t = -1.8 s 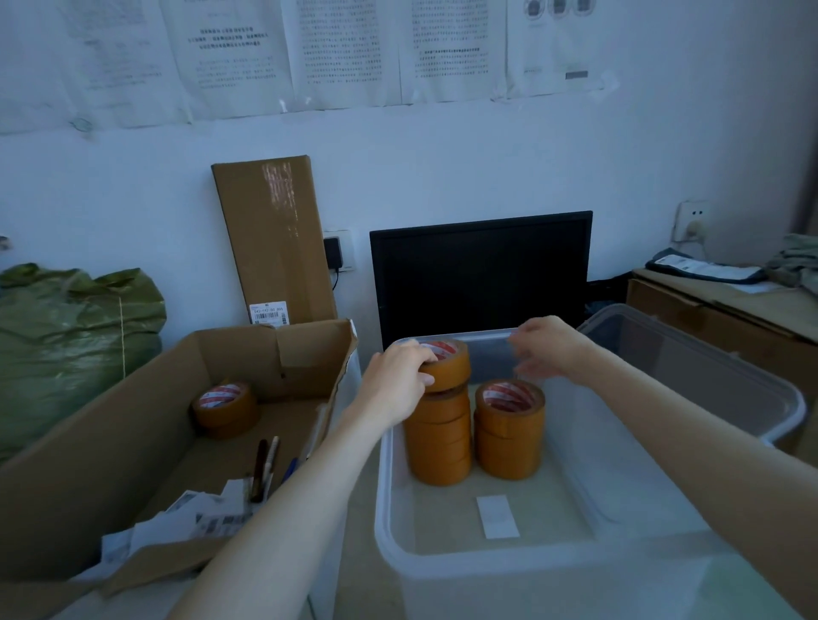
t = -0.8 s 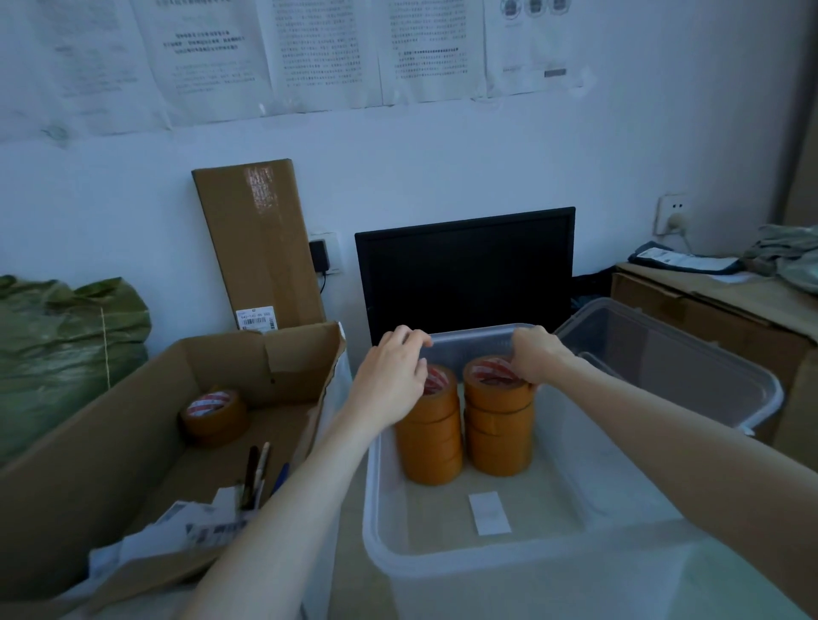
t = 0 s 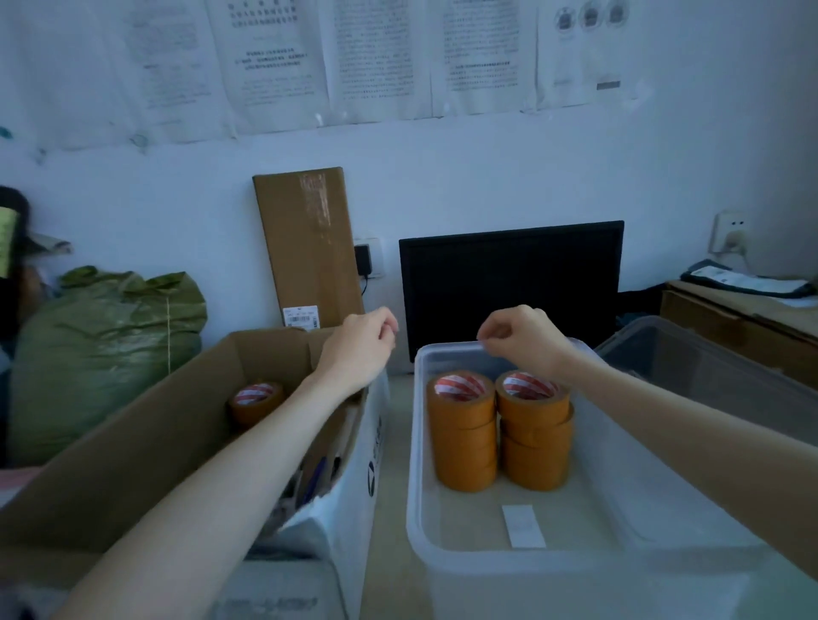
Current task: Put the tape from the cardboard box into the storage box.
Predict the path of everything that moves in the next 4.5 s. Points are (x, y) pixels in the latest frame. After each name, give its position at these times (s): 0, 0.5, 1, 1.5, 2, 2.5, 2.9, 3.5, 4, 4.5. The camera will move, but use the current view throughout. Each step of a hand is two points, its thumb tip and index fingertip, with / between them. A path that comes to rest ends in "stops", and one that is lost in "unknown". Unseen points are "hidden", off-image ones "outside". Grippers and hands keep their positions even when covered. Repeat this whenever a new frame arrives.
brown tape roll: (257, 400) (257, 400) (256, 397) (284, 309) (461, 333) (530, 371) (536, 371) (504, 449) (477, 509) (474, 522)
left hand: (389, 320)/(398, 324) (244, 369)/(251, 353) (253, 412)/(263, 397) (282, 336)/(290, 315) (402, 353)/(443, 351) (489, 378)/(510, 365) (507, 376)/(514, 368) (488, 424)/(485, 412) (407, 326)/(413, 327) (405, 339)/(413, 342)
right hand: (487, 340)/(478, 335) (331, 338)/(324, 337) (329, 352)/(319, 352) (374, 320)/(366, 314) (484, 319)/(483, 307) (553, 350)/(554, 353) (549, 346)/(561, 347) (521, 427)/(526, 419) (486, 475)/(493, 480) (465, 436)/(453, 431)

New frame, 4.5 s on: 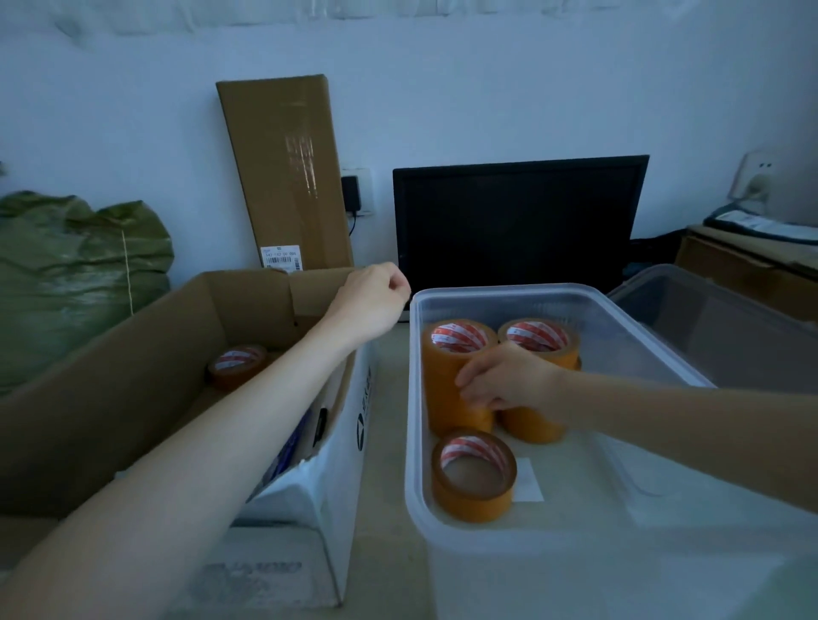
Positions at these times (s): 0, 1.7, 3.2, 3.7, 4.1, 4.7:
brown tape roll: (239, 366) (263, 312) (489, 396) (478, 451) stops
left hand: (403, 280)/(412, 285) (268, 341)/(279, 316) (429, 340)/(440, 316) (423, 340)/(440, 331) (423, 340)/(440, 336) (429, 327)/(430, 314)
right hand: (467, 389)/(454, 384) (387, 281)/(371, 282) (508, 382)/(499, 371) (497, 421)/(492, 422) (495, 423)/(487, 415) (489, 364)/(484, 370)

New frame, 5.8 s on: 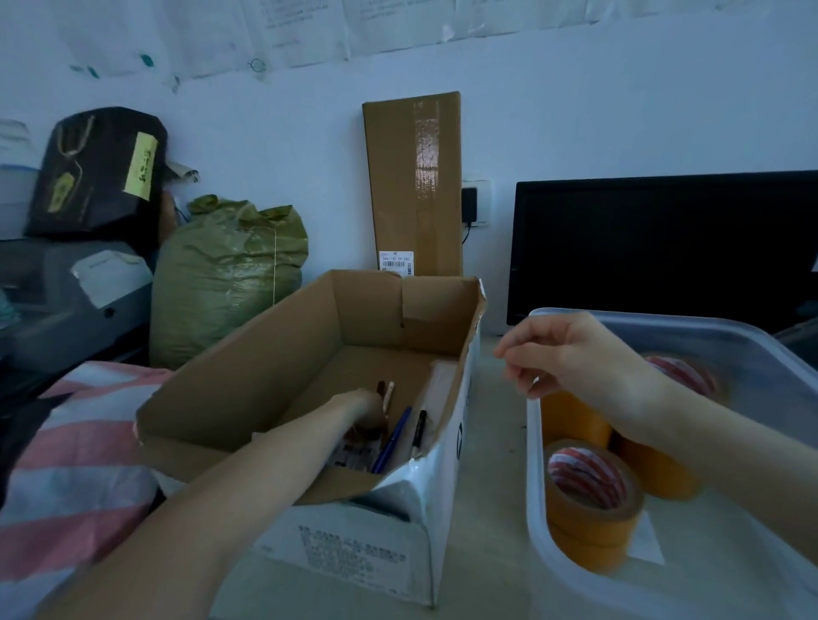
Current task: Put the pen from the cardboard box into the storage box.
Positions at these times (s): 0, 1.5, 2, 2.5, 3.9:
brown and white pair of pens: (383, 399) (593, 316) (575, 331) (605, 344) (658, 550)
blue pen: (391, 440) (391, 440) (400, 382) (408, 333) (578, 357)
left hand: (386, 424)/(369, 427) (459, 305)/(463, 320) unknown
right hand: (504, 353)/(493, 358) (603, 259)/(597, 285) (586, 272)/(577, 295) (590, 278)/(595, 304) (639, 469)/(634, 481)

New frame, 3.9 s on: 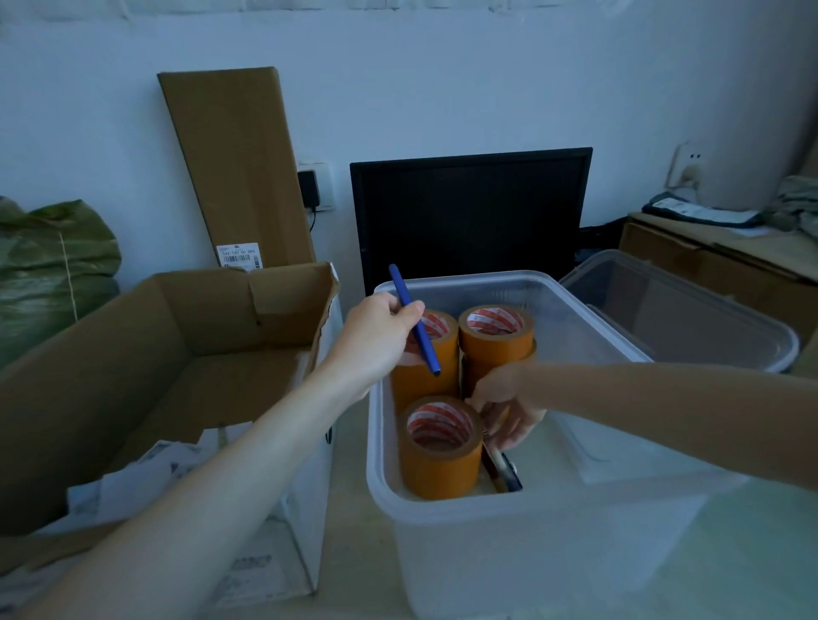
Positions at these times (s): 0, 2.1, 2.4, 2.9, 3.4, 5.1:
blue pen: (414, 320) (471, 319) (496, 329) (503, 460) stops
black and clear pen: hidden (275, 351) (359, 252) (431, 306) (422, 301) (520, 440)
left hand: (421, 296)/(422, 308) (277, 357)/(272, 371) (371, 252)/(369, 271) (444, 305)/(444, 310) (430, 292)/(421, 278) (248, 375)/(247, 378)
right hand: (478, 405)/(478, 416) (477, 364)/(482, 364) (503, 370)/(507, 367) (515, 413)/(518, 414) (476, 328)/(474, 326) (361, 326)/(357, 332)

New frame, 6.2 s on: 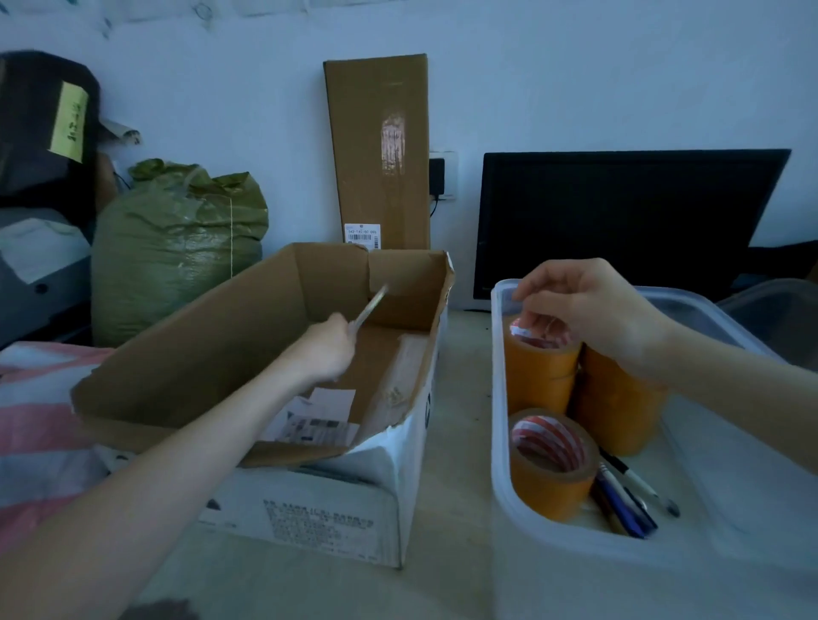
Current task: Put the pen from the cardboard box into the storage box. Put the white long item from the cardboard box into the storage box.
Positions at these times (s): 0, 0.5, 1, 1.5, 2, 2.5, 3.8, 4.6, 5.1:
translucent white pen: (366, 312) (566, 239) (624, 441) (599, 438) hidden hidden (611, 472) stops
long white plastic packet: (397, 384) (397, 384) (397, 384) (397, 384) (397, 384) (406, 397) (550, 212) (721, 333) (705, 408)
left hand: (354, 329)/(351, 343) (525, 283)/(530, 293) (496, 316)/(512, 314) (484, 312)/(501, 308) (335, 360)/(341, 364) (386, 439)/(378, 447) (513, 238)/(529, 223) (677, 436)/(675, 436) (602, 498)/(590, 513)
right hand: (526, 295)/(511, 296) (560, 258)/(544, 261) (632, 442)/(636, 453) (610, 415)/(589, 407) (472, 315)/(461, 299) (488, 330)/(477, 317) (593, 241)/(565, 255) (727, 311)/(719, 291) (728, 368)/(725, 354)

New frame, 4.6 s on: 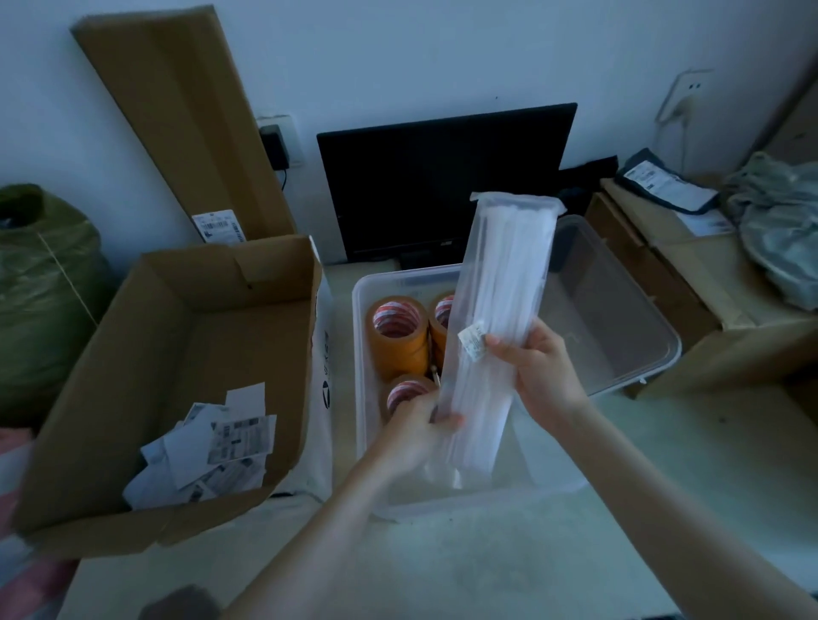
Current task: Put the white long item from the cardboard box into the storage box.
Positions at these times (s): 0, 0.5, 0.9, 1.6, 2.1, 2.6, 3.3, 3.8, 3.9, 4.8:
brown tape roll: (446, 314) (446, 314) (446, 314) (446, 314) (446, 314) (446, 314) (457, 305) (424, 373) (420, 385) (417, 391)
brown tape roll: (458, 341) (458, 341) (458, 341) (458, 341) (458, 341) (458, 341) (458, 341) (458, 341) (458, 341) (462, 321)
long white plastic packet: (492, 339) (492, 374) (490, 375) (516, 354) (513, 369) stops
left hand: (465, 415)/(468, 409) (438, 442)/(434, 449) (454, 429)/(450, 438) (437, 364)/(440, 365) (420, 351)/(426, 348) (417, 353)/(427, 342) (442, 339)/(455, 327) (411, 393)/(418, 391) (409, 401)/(413, 400) (454, 342)/(459, 345)
right hand: (486, 341)/(486, 319) (495, 362)/(499, 344) (505, 350)/(500, 329) (530, 378)/(525, 314) (519, 380)/(511, 323) (515, 375)/(503, 333) (538, 376)/(527, 328) (525, 379)/(520, 337) stops

